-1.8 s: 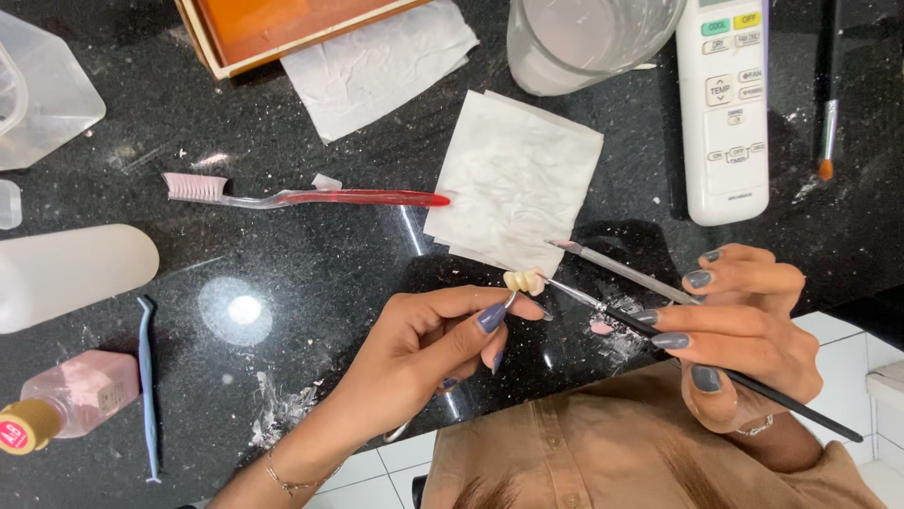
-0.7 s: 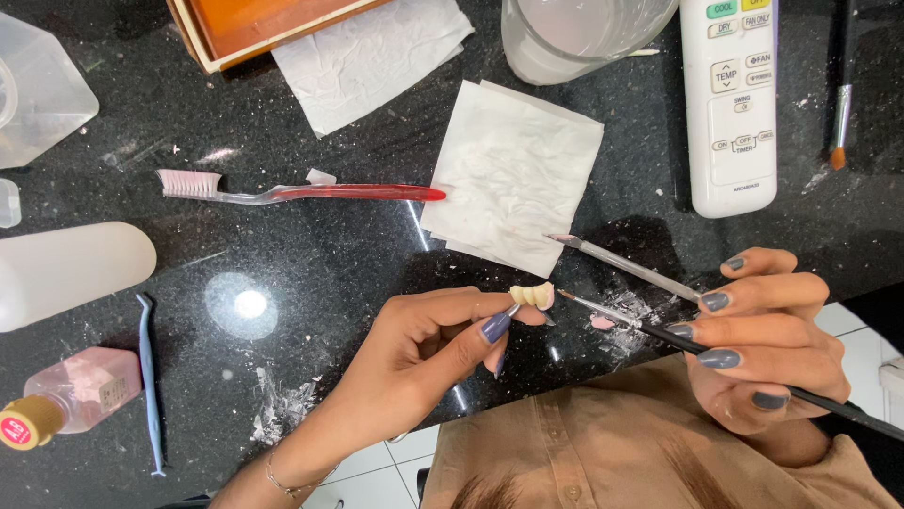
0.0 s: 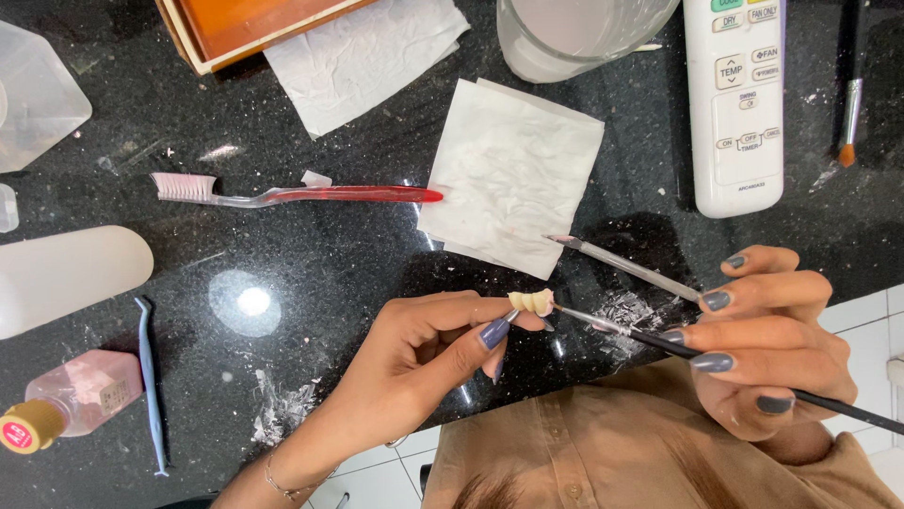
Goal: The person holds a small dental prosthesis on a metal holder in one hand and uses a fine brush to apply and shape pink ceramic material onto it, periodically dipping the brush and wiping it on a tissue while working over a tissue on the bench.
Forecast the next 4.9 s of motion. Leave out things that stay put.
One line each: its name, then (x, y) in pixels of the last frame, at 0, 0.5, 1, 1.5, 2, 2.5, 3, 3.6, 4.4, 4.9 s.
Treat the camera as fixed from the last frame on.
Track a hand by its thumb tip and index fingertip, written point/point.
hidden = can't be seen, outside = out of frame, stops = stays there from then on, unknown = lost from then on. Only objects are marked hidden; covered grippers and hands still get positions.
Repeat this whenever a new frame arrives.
dental prosthesis on metal holder: (528, 303) (528, 302) (528, 306) (525, 304) (525, 304) (502, 277) (514, 253) (501, 228) (505, 231) (489, 243)
fine black-handled brush: (726, 366) (726, 367) (725, 361) (723, 369) (717, 371) (841, 123) (772, 188) (696, 260) (743, 275) (799, 288)
left hand: (499, 329)/(533, 323) (499, 330)/(533, 321) (501, 332)/(535, 324) (494, 330)/(530, 325) (496, 329)/(530, 326) (475, 310)/(511, 284) (470, 292)/(510, 264) (473, 278)/(511, 272) (479, 277)/(513, 271) (466, 290)/(500, 284)
right hand: (777, 398)/(723, 357) (797, 411)/(734, 365) (789, 401)/(730, 357) (799, 408)/(734, 364) (792, 413)/(724, 367) (885, 214)/(843, 204) (772, 17)/(771, 21) (681, 264)/(677, 239) (725, 290)/(718, 256) (720, 303)/(697, 289)

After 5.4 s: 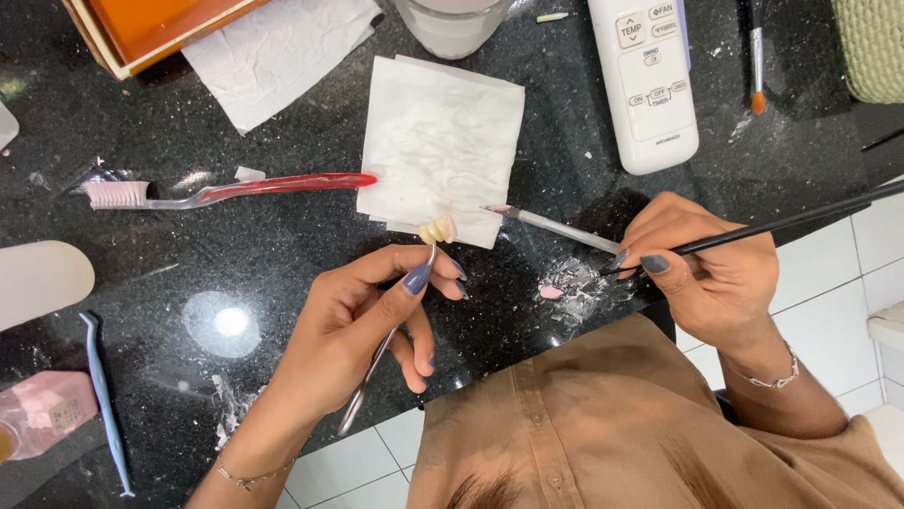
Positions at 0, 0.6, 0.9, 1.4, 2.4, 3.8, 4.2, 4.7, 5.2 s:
dental prosthesis on metal holder: (435, 232) (444, 231) (453, 231) (456, 218) (444, 204) (427, 210) stops
fine black-handled brush: (734, 236) (648, 258) (618, 250) (847, 102) (854, 19) (692, 364) stops
slim metal spatula: (568, 232) (568, 232) (568, 232) (619, 176) (708, 82) (628, 317) (628, 313) (628, 318) (628, 321)
left hand: (415, 279)/(450, 271) (424, 278)/(459, 270) (429, 278)/(466, 272) (433, 267)/(467, 260) (424, 255)/(460, 245) (411, 262)/(444, 253) stops
right hand: (644, 261)/(632, 255) (601, 272)/(622, 245) (584, 255)/(594, 240) (716, 78)/(716, 60) (745, 124)/(754, 108) (648, 349)/(668, 342) (650, 348)/(667, 339) (646, 338)/(669, 341) (641, 346)/(667, 350)

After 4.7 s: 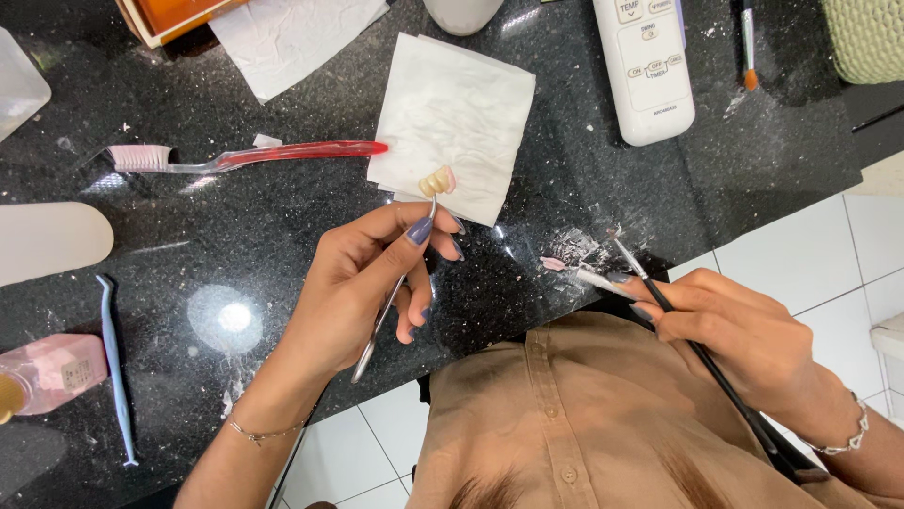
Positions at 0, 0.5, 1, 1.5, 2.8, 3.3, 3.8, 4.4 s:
dental prosthesis on metal holder: (435, 184) (435, 184) (435, 184) (434, 184) (440, 185) (455, 196) (448, 192) (430, 184)
fine black-handled brush: (689, 336) (688, 341) (687, 334) (681, 335) (837, 256) hidden hidden (731, 320)
slim metal spatula: (629, 293) (629, 296) (627, 296) (629, 293) (710, 223) hidden hidden (645, 280)
left hand: (421, 232)/(452, 227) (422, 233)/(453, 229) (422, 232)/(453, 227) (420, 231)/(451, 227) (425, 232)/(458, 227) (431, 245)/(468, 241) (427, 242)/(464, 238) (416, 231)/(450, 229)
right hand: (647, 318)/(669, 318) (642, 326)/(667, 328) (650, 326)/(667, 319) (652, 325)/(665, 318) (799, 288)/(755, 252) unknown

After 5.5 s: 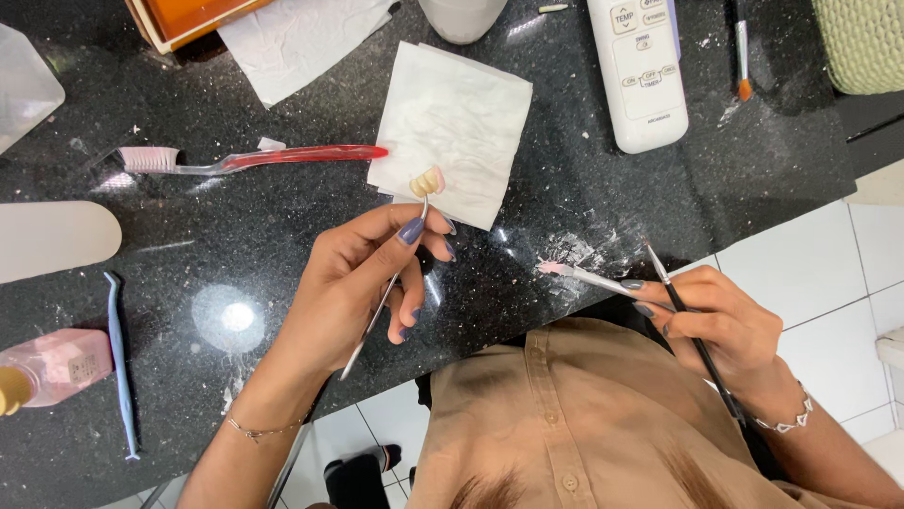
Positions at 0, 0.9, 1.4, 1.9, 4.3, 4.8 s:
dental prosthesis on metal holder: (425, 185) (428, 187) (429, 188) (427, 189) (445, 206) (431, 190)
fine black-handled brush: (692, 332) (682, 339) (672, 339) (705, 307) hidden (628, 212)
slim metal spatula: (624, 290) (619, 299) (616, 300) (633, 275) (626, 237) (626, 237)
left hand: (410, 229)/(445, 231) (414, 229)/(448, 231) (414, 234)/(446, 232) (413, 236)/(445, 234) (425, 251)/(460, 245) (415, 243)/(449, 217)
right hand: (650, 311)/(675, 319) (637, 317)/(665, 325) (632, 319)/(653, 326) (658, 299)/(673, 295) outside (601, 213)/(587, 183)

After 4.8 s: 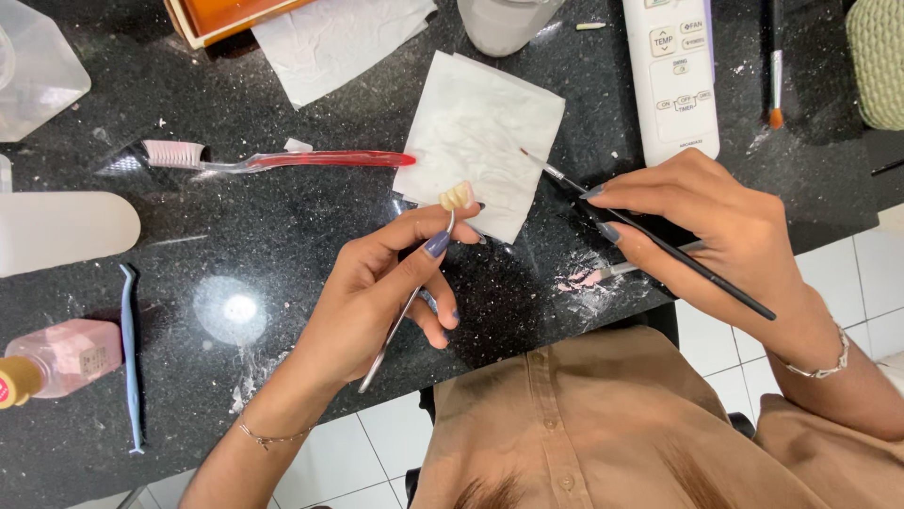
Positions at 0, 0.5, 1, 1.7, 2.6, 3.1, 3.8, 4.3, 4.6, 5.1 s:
dental prosthesis on metal holder: (453, 199) (446, 196) (442, 200) (442, 199) (448, 203) (448, 203) (486, 241) (498, 250) stops
fine black-handled brush: (650, 235) (753, 284) (767, 244) (756, 248) (749, 248) (742, 233) (677, 286) (657, 308) (657, 309) (672, 312)
left hand: (434, 251)/(469, 227) (429, 250)/(460, 216) (428, 249)/(461, 234) (432, 248)/(461, 240) (432, 250)/(464, 235) (431, 252)/(465, 225) (462, 279)/(499, 280) (471, 281)/(511, 285) stops
right hand: (622, 233)/(611, 203) (693, 250)/(671, 224) (691, 265)/(667, 259) (666, 259)/(654, 254) (659, 257)/(648, 254) (655, 250)/(642, 256) (653, 273)/(643, 255) (627, 291)/(625, 277) (625, 298)/(622, 281) (633, 304)/(635, 284)

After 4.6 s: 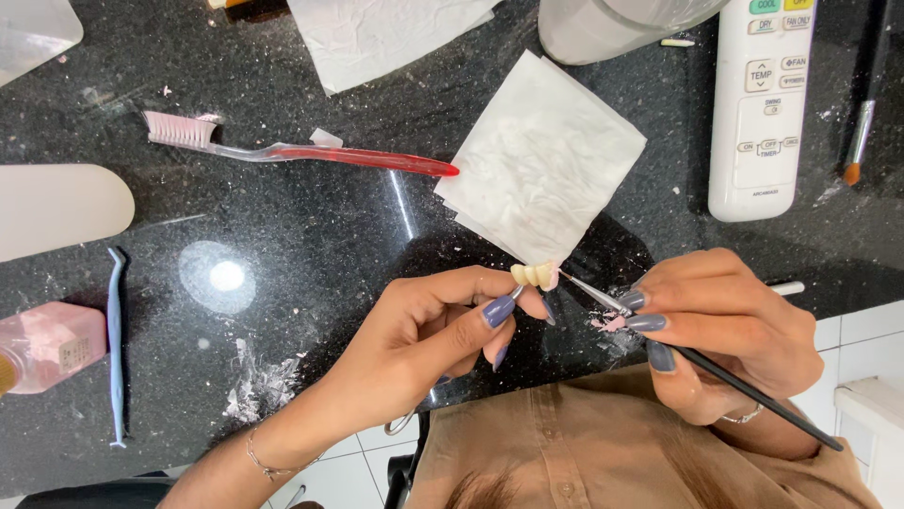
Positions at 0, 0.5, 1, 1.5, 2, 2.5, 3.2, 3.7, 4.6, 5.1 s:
fine black-handled brush: (692, 355) (710, 362) (712, 360) (711, 362) (710, 363) (711, 365) (734, 351) (730, 363) stops
right hand: (656, 335)/(659, 321) (666, 345)/(675, 327) (671, 343)/(689, 330) (669, 350)/(684, 334) (669, 344)/(687, 334) (666, 348)/(671, 335) (687, 352)/(730, 330) (718, 372)/(711, 341) (718, 377)/(704, 340) (725, 376)/(709, 335)

